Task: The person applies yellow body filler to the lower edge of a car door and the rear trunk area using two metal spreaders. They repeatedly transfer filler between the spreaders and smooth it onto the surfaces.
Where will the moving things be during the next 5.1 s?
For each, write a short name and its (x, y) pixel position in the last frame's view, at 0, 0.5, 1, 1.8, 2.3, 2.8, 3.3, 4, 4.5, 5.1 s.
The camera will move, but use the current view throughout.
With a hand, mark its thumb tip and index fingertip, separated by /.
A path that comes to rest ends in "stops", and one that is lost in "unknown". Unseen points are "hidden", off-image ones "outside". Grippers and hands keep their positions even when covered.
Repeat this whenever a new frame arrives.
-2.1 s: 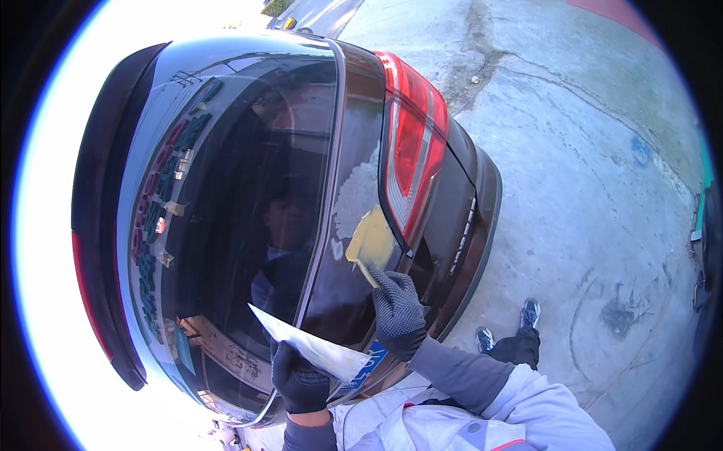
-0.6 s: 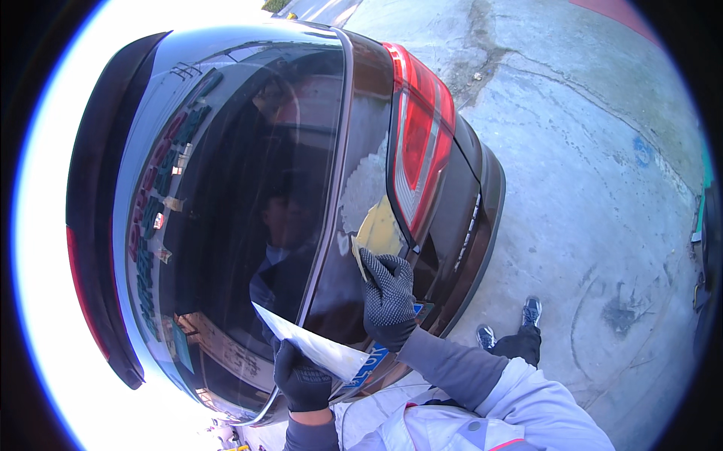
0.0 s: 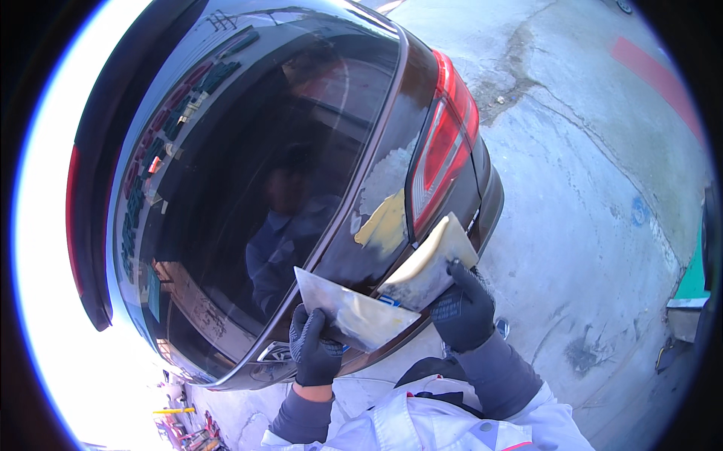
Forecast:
large metal spreader: (352, 312) (343, 327) (382, 353) (429, 284) (394, 313) (453, 331) (482, 251) (510, 206) (525, 254) (532, 257)
small metal spreader: (429, 265) (391, 331) (421, 374) (492, 217) (459, 252) (462, 257) (463, 173) (491, 160) (386, 200) (325, 215)
left hand: (322, 317)/(327, 309) (317, 329)/(314, 319) (392, 356)/(384, 333) (403, 301)/(395, 293) (387, 344)/(386, 339) (456, 356)/(447, 352) (477, 292)/(473, 286) (527, 215)/(519, 222) (537, 273)/(534, 274) (542, 274)/(540, 274)
right hand: (454, 269)/(441, 254) (423, 342)/(407, 326) (403, 356)/(400, 327) (512, 233)/(499, 229) (471, 246)/(455, 239) (461, 225)/(450, 230) (482, 169)/(462, 169) (471, 143)/(461, 149) (391, 160)/(385, 185) (361, 203)/(357, 228)

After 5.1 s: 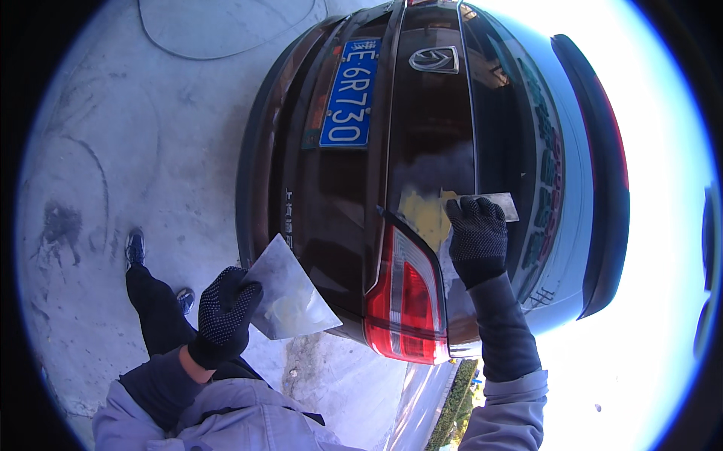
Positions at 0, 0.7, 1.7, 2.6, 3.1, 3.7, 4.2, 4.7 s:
large metal spreader: (288, 295) (310, 297) (393, 283) (355, 307) (347, 307) (351, 313) (354, 324) (349, 321)
small metal spreader: (488, 207) (480, 291) (432, 339) (498, 220) (483, 222) (479, 279) (481, 310) (507, 246)
left hand: (256, 289)/(255, 287) (281, 290)/(280, 289) (359, 278)/(362, 268) (336, 305)/(334, 301) (331, 304)/(329, 299) (335, 311)/(332, 307) (338, 323)/(333, 318) (333, 319)/(329, 315)
right hand: (461, 227)/(454, 207) (462, 311)/(458, 288) (440, 346)/(445, 324) (474, 230)/(463, 205) (463, 236)/(453, 213) (463, 298)/(454, 275) (465, 323)/(458, 302) (481, 264)/(471, 239)

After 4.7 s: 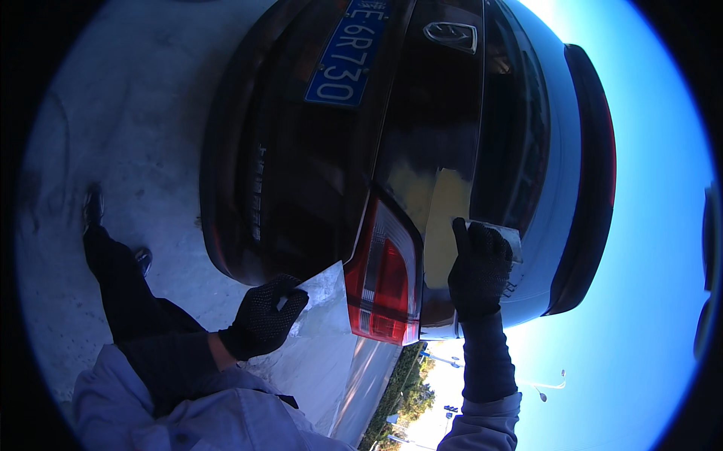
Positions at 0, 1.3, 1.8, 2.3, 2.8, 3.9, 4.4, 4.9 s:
large metal spreader: (322, 301) (309, 284) (314, 285) (317, 293) (321, 304) (343, 317) (373, 299) (371, 274)
small metal spreader: (495, 239) (481, 185) (478, 212) (466, 245) (461, 273) (443, 310) (411, 354) (427, 327)
left hand: (305, 298)/(299, 293) (292, 280)/(288, 275) (297, 281)/(293, 276) (300, 290)/(296, 283) (304, 300)/(300, 294) (319, 307)/(322, 301) (339, 279)/(352, 265) (336, 263)/(347, 251)
right hand: (465, 253)/(460, 226) (462, 199)/(455, 173) (457, 231)/(448, 203) (448, 265)/(440, 234) (438, 288)/(433, 262) (451, 331)/(448, 312) (410, 366)/(410, 345) (440, 318)/(438, 299)

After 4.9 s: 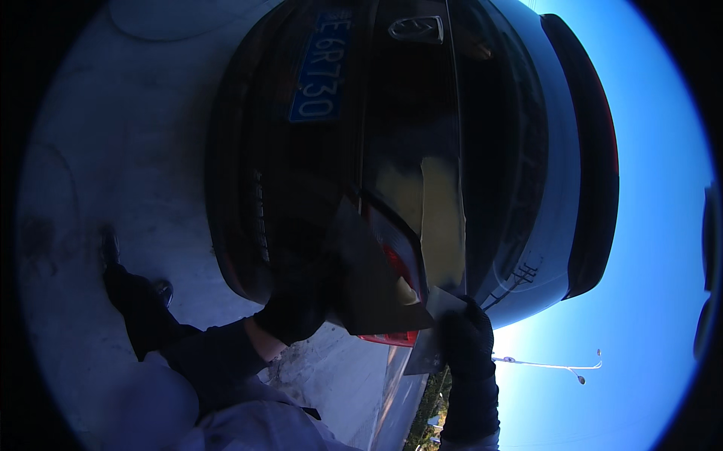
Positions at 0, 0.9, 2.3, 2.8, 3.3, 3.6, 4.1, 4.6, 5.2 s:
large metal spreader: (371, 280) (338, 280) (325, 277) (333, 288) (337, 299) (340, 305) (349, 313) (366, 325) (373, 327)
small metal spreader: (434, 327) (478, 201) (467, 205) (463, 238) (463, 271) (464, 285) (465, 307) (453, 330) (426, 362)
left hand: (334, 273)/(345, 261) (312, 278)/(314, 269) (304, 273)/(304, 269) (311, 285)/(310, 280) (318, 295)/(316, 291) (322, 300)/(319, 295) (331, 309)/(327, 300) (335, 307)/(344, 299) (339, 295)/(357, 289)
right hand: (446, 316)/(443, 297) (460, 213)/(451, 189) (447, 223)/(435, 198) (445, 259)/(433, 233) (443, 286)/(433, 262) (442, 297)/(436, 276) (445, 318)/(441, 299) (454, 342)/(457, 321) (431, 354)/(430, 336)

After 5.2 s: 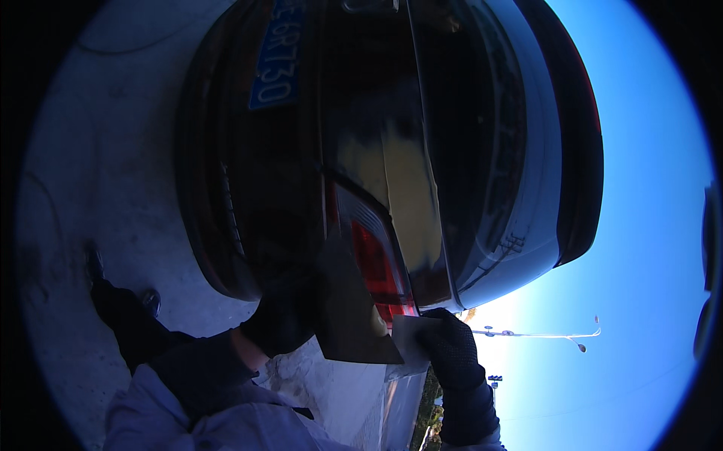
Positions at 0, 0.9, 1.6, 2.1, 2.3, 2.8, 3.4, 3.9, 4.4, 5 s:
large metal spreader: (350, 310) (321, 290) (298, 199) (337, 133) (344, 132) (362, 134) (383, 100) (371, 95) (368, 78) (371, 39)
small metal spreader: (411, 343) (462, 219) (419, 265) (373, 257) (375, 278) (379, 287) (393, 252) (381, 228) (373, 160) (389, 88)
left hand: (310, 279)/(329, 271) (283, 258)/(304, 250) (263, 137)/(274, 137) (348, 81)/(350, 89) (356, 81)/(362, 93) (371, 101)/(377, 107) (394, 76)/(398, 80) (369, 75)/(387, 77) (378, 51)/(379, 62) (382, 16)/(388, 29)
right hand: (416, 334)/(413, 315) (484, 215)/(486, 199) (417, 284)/(419, 261) (394, 270)/(383, 261) (399, 291)/(387, 281) (385, 301)/(388, 297) (409, 273)/(395, 267) (395, 248)/(385, 245) (383, 171)/(370, 172) (388, 99)/(384, 104)

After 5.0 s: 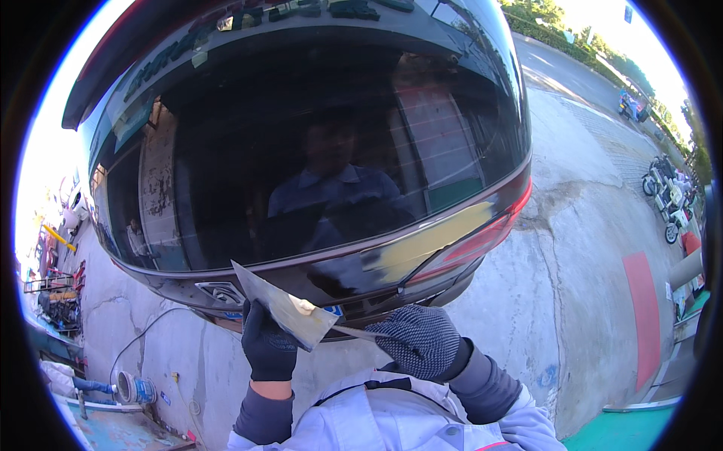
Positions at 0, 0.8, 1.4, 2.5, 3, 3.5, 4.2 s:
large metal spreader: (285, 309) (319, 315) (321, 315) (332, 307) (332, 301) (338, 305) (322, 314)
small metal spreader: (364, 334) (440, 266) (427, 273) (399, 307) (468, 247) (422, 261) (437, 261)
left hand: (254, 309)/(263, 297) (288, 309)/(297, 301) (289, 309)/(299, 299) (296, 301)/(305, 288) (304, 299)/(318, 290) (308, 298)/(322, 290) (288, 310)/(300, 299)
right hand: (381, 342)/(377, 332) (459, 258)/(447, 258) (439, 263)/(431, 266) (415, 320)/(409, 305) (484, 245)/(479, 239) (435, 257)/(433, 256) (452, 255)/(447, 253)

